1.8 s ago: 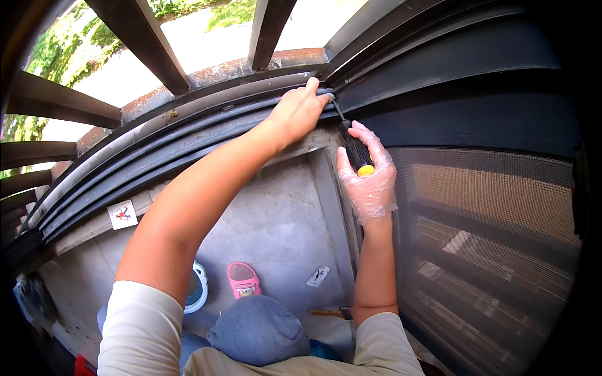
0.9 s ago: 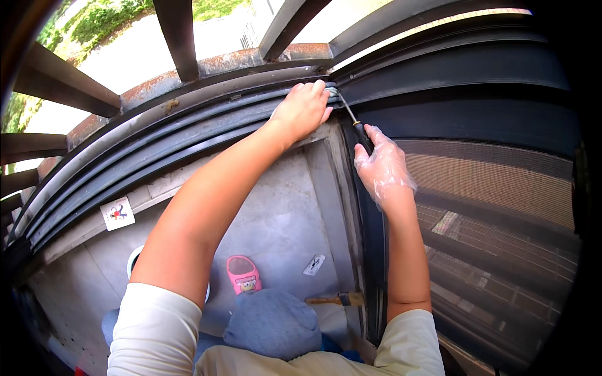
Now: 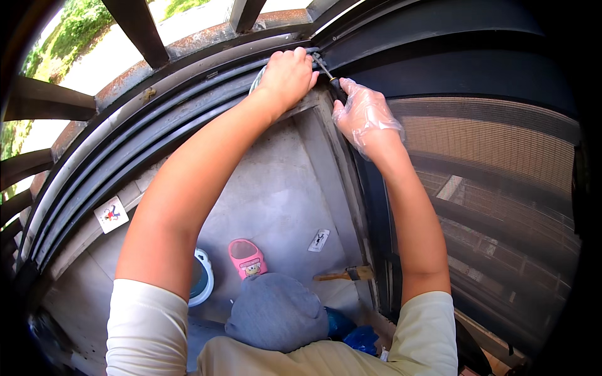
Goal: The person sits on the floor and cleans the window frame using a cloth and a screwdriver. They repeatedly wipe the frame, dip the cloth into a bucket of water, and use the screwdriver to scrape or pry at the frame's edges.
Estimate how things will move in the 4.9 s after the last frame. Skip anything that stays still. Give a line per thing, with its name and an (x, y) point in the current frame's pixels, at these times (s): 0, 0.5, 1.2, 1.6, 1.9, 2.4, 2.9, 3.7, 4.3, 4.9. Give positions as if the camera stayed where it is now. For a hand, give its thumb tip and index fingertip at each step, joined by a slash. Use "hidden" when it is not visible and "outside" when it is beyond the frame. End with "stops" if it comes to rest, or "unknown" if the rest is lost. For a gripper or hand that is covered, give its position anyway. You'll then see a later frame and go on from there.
black and yellow screwdriver: (337, 86) (336, 86) (352, 76) (344, 63) (344, 61) (336, 54) (325, 30) (359, 72) (348, 89) (338, 93)
pale green cloth: (260, 78) (258, 81) (257, 81) (263, 81) (265, 80) (262, 75) (253, 81) (253, 83) (249, 85) (255, 79)
left hand: (314, 74)/(307, 60) (319, 73)/(305, 62) (317, 76)/(308, 58) (317, 80)/(313, 60) (312, 81)/(310, 59) (302, 82)/(302, 65) (301, 85)/(306, 61) (308, 81)/(311, 63) stops
right hand: (338, 102)/(342, 81) (340, 102)/(344, 84) (366, 93)/(363, 74) (371, 70)/(361, 64) (365, 62)/(363, 62) (364, 54)/(362, 54) (319, 50)/(322, 33) (357, 79)/(365, 67) (340, 97)/(354, 79) (326, 107)/(339, 88)

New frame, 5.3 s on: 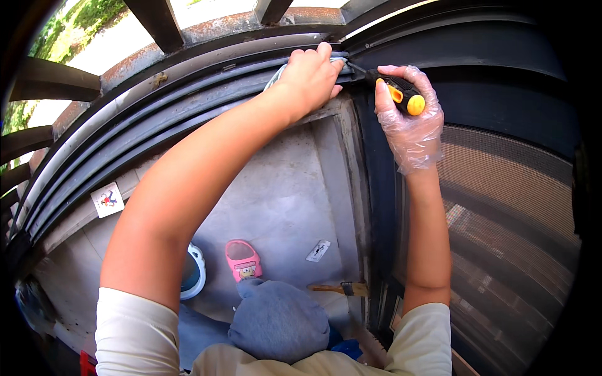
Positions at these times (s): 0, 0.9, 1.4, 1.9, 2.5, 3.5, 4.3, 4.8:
black and yellow screwdriver: (383, 82) (372, 59) (376, 60) (372, 54) (355, 42) (357, 46) (346, 46) (388, 110)
pale green cloth: (277, 76) (283, 72) (341, 56) (284, 69) (340, 57) hidden (254, 74) (237, 77)
left hand: (337, 86)/(338, 62) (330, 86)/(338, 63) (330, 85)/(339, 58) (331, 85)/(338, 59) (331, 84)/(338, 60) (334, 84)/(336, 60) (245, 79)/(239, 58) (228, 80)/(220, 75)
right hand: (378, 87)/(389, 76) (367, 52)/(377, 46) (372, 51)/(381, 48) (364, 47)/(375, 43) (352, 20)/(373, 11) outside (353, 27)/(365, 25) (402, 131)/(413, 111)

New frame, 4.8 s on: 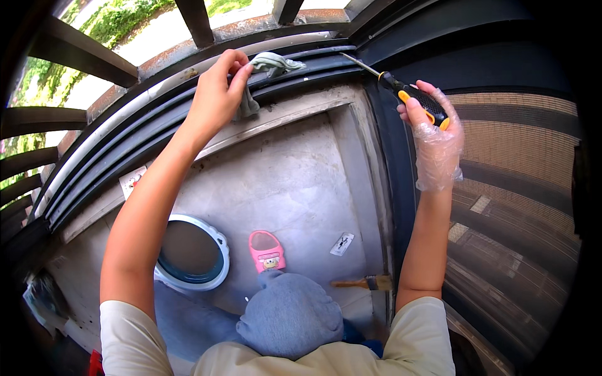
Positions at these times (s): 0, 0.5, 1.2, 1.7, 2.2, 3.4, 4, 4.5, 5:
black and yellow screwdriver: (392, 84) (353, 95) (356, 69) (352, 59) (354, 32) (344, 31) (325, 34) (261, 58) (229, 67)
pale green cloth: (262, 68) (250, 74) (238, 79) (239, 79) (246, 71) (237, 73) hidden hidden (186, 105)
left hand: (254, 70)/(247, 67) (202, 84)/(202, 78) (294, 75)/(299, 61) (292, 72)/(299, 65) (287, 68)/(303, 64) (283, 69)/(300, 64) (258, 72)/(275, 67) (198, 94)/(212, 88) (175, 111)/(190, 101)
right hand: (406, 99)/(414, 84) (364, 113)/(373, 96) (374, 80)/(370, 59) (376, 65)/(366, 46) (375, 28)/(354, 20) (374, 29)/(351, 22) (356, 39)/(331, 31) (290, 58)/(264, 55) (243, 67)/(229, 56)

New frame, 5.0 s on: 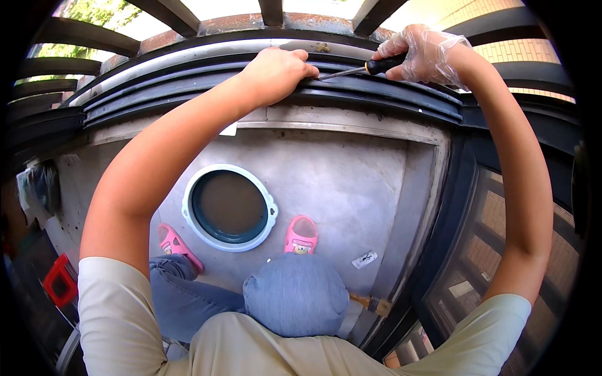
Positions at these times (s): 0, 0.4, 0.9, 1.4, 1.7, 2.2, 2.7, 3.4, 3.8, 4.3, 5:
black and yellow screwdriver: (374, 67) (318, 56) (318, 62) (313, 75) (310, 72) (304, 75) (252, 66) (190, 78) (187, 77) (163, 86) (133, 94)
pale green cloth: (309, 73) (253, 73) (213, 75) (194, 82) (179, 87) (188, 88) (164, 90) (129, 99) (115, 107) (117, 103) (101, 118)
left hand: (296, 73)/(313, 72) (237, 84)/(260, 73) (178, 81)/(183, 75) (153, 86)/(156, 76) (218, 91)/(225, 77) (231, 96)/(235, 80) (197, 92)/(197, 83) (125, 107)/(123, 101) (96, 118)/(95, 114) (122, 115)/(125, 102) (99, 127)/(95, 133)
right hand: (390, 76)/(377, 57) (341, 63)/(328, 45) (335, 72)/(326, 57) (328, 86)/(319, 67) (323, 84)/(316, 65) (314, 80)/(313, 69) (257, 71)/(260, 63) (189, 83)/(198, 73) (183, 86)/(196, 73) (159, 94)/(172, 81) (129, 101)/(141, 89)

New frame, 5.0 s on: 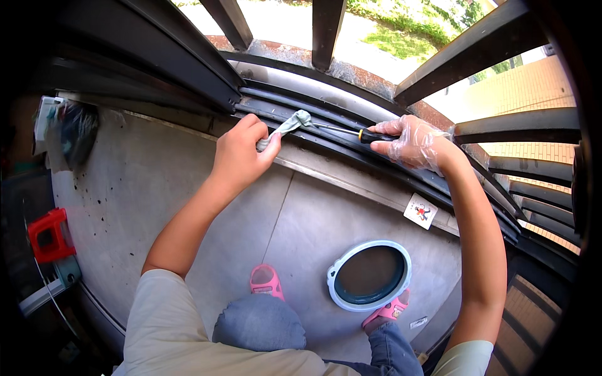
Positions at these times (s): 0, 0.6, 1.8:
black and yellow screwdriver: (366, 136) (321, 121) (294, 121)
pale green cloth: (287, 126) (269, 112) (255, 104)
left hand: (276, 134)/(262, 138) (277, 122)/(263, 105) (270, 121)/(258, 103)
right hand: (372, 148)/(369, 134) (328, 132)/(328, 121) (294, 129)/(300, 124)

